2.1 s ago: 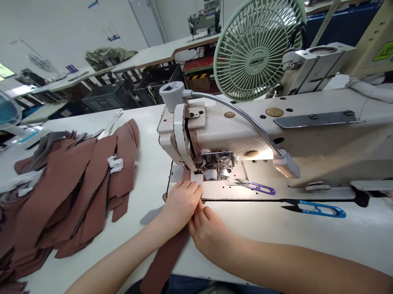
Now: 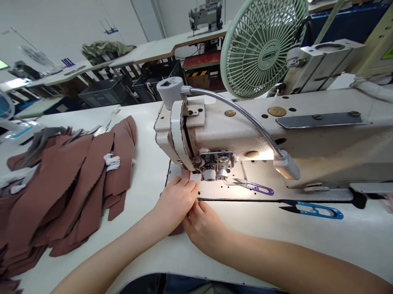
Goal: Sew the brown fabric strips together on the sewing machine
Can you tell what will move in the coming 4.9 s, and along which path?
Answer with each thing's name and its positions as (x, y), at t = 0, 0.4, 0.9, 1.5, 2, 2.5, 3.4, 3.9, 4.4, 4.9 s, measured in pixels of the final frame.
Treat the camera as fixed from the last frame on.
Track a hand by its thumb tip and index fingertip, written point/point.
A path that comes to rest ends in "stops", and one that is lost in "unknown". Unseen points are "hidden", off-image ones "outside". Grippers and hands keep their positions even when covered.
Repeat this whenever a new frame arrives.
brown and grey fabric strip: (177, 229) (181, 222) (185, 213) (193, 189) (192, 183) (173, 134) (172, 138) (176, 133) (160, 177) (151, 237)
left hand: (189, 191)/(192, 193) (190, 187)/(195, 185) (190, 185)/(193, 186) (189, 183)/(193, 185) (191, 179)/(195, 183) (193, 175)/(197, 179) (193, 172)/(194, 178) (194, 140)/(187, 127) (179, 209)/(181, 186) outside
right hand: (188, 219)/(184, 212) (192, 218)/(186, 206) (195, 211)/(189, 201) (196, 209)/(190, 196) (194, 208)/(186, 196) (189, 202)/(187, 186) (190, 201)/(185, 185) (190, 205)/(179, 192) (188, 203)/(163, 197) (165, 189)/(157, 194)

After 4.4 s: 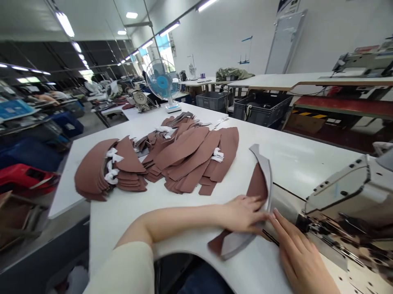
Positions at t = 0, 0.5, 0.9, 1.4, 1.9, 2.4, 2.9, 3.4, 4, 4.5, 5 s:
brown and grey fabric strip: (257, 192) (224, 233) (241, 249) (240, 253) (244, 256) outside outside outside outside (276, 292) (269, 281)
wide curved brown fabric panel: (128, 155) (127, 157) (144, 146) (256, 202) (260, 162) (237, 188) (245, 184) (245, 185) (250, 185) (246, 186) (248, 191)
left hand: (265, 237)/(273, 217) (157, 145)/(152, 149) (144, 126)/(149, 119) (242, 210)/(258, 206) (257, 152)/(252, 157) (266, 233)/(274, 244) (271, 229)/(299, 235) (273, 229)/(300, 235) (282, 228)/(301, 233) (287, 229)/(289, 235) (293, 233)/(292, 236)
right hand: (282, 242)/(269, 216) (259, 206)/(246, 204) (265, 214)/(255, 211) (262, 243)/(249, 218) (267, 234)/(256, 211) (284, 282)/(265, 254) (285, 278)/(267, 254) (290, 278)/(273, 255) (291, 275)/(274, 249) (288, 274)/(274, 248) (287, 260)/(274, 239)

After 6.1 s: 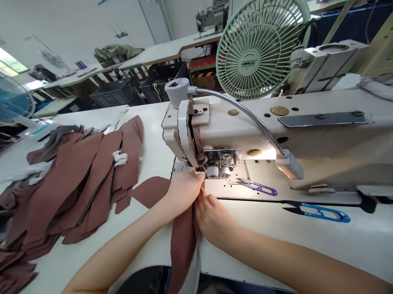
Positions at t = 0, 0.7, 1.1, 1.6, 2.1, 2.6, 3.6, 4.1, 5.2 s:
brown and grey fabric strip: (184, 238) (179, 245) (178, 244) (177, 236) (187, 225) (189, 216) (190, 203) (199, 187) (176, 133)
wide curved brown fabric panel: (157, 190) (162, 184) (160, 199) (156, 201) (182, 170) (181, 166) (177, 160) (168, 134) (174, 142)
left hand: (197, 182)/(196, 187) (196, 189)/(196, 196) (193, 194)/(195, 198) (193, 188)/(196, 191) (193, 188)/(195, 192) (191, 189)/(196, 188) (193, 182)/(196, 187) (192, 180)/(195, 185) (193, 172)/(195, 177)
right hand: (197, 216)/(193, 200) (196, 218)/(191, 206) (194, 228)/(191, 216) (203, 202)/(198, 195) (204, 207)/(199, 205) (204, 207)/(197, 204) (202, 202)/(193, 193) (199, 205)/(192, 197) (192, 200)/(190, 182)

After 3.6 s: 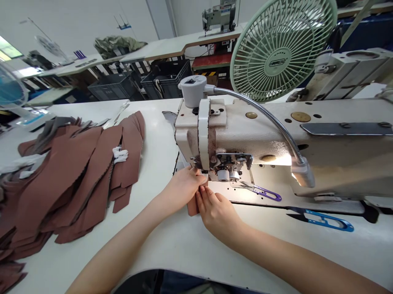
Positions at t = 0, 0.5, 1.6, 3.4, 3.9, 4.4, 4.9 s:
brown and grey fabric strip: (193, 204) (202, 189) (180, 131) hidden hidden hidden hidden
wide curved brown fabric panel: (181, 160) (172, 133) (178, 141) hidden hidden hidden hidden
long curved brown fabric strip: hidden hidden (134, 143) (134, 143) (135, 150) (160, 191) (173, 219)
narrow grey-backed fabric strip: hidden hidden hidden hidden hidden (15, 161) (167, 176)
left hand: (197, 183)/(199, 189) (195, 181)/(198, 186) (196, 172)/(198, 178) unknown
right hand: (204, 204)/(195, 194) (202, 208)/(195, 198) (194, 202)/(193, 183) (149, 177)/(132, 166) (152, 180)/(137, 169) (164, 236)/(152, 229) (183, 192)/(167, 186)

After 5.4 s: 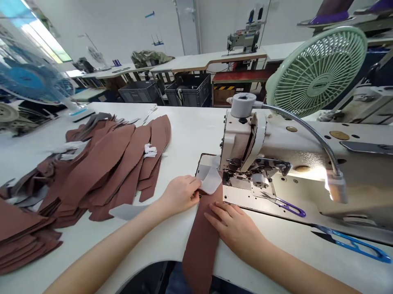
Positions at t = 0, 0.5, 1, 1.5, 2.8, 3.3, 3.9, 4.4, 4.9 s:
long curved brown fabric strip: (204, 229) (202, 236) (201, 238) (202, 237) (198, 235) (195, 241) (193, 244) (196, 234) (193, 236)
narrow grey-backed fabric strip: (206, 181) (164, 209) (164, 208) (163, 206) (170, 202) (207, 172) (207, 171) (178, 199) (207, 172)
left hand: (195, 190)/(197, 191) (210, 202)/(221, 198) (212, 199)/(226, 190) (216, 195)/(227, 190) (220, 183)/(219, 190) (218, 196)/(220, 198) (220, 199)/(222, 197) (218, 186)/(221, 189) (218, 196)/(220, 199)
right hand: (216, 223)/(205, 214) (215, 225)/(206, 213) (214, 228)/(204, 211) (217, 225)/(208, 209) (218, 232)/(209, 217) (220, 225)/(213, 213) (221, 223)/(215, 212) (217, 224)/(210, 208) (217, 222)/(213, 208)

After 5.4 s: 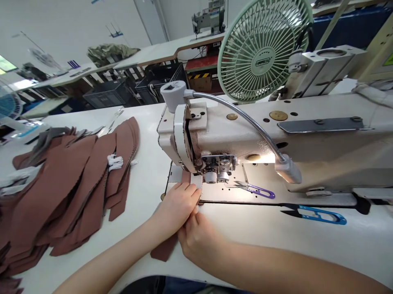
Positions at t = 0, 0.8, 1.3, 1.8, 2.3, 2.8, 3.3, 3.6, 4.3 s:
long curved brown fabric strip: (169, 243) (171, 233) (180, 226) (185, 214) (195, 192) (196, 191) (170, 131) (172, 134) (172, 140)
narrow grey-backed fabric strip: (176, 174) (176, 172) (177, 172) (177, 170) (176, 169) (158, 120) (160, 119) (164, 120) (171, 128)
left hand: (192, 197)/(195, 200) (189, 192)/(191, 195) (190, 192)/(193, 194) (189, 191)/(191, 195) (190, 189)/(192, 192) (193, 184)/(197, 186) (193, 178)/(198, 183) (195, 177)/(199, 180) unknown
right hand: (185, 232)/(182, 223) (185, 226)/(181, 216) (191, 225)/(185, 209) (194, 218)/(188, 204) (196, 215)/(189, 202) (192, 215)/(185, 202) (193, 207)/(186, 193) (190, 203)/(187, 187) (185, 203)/(187, 183)

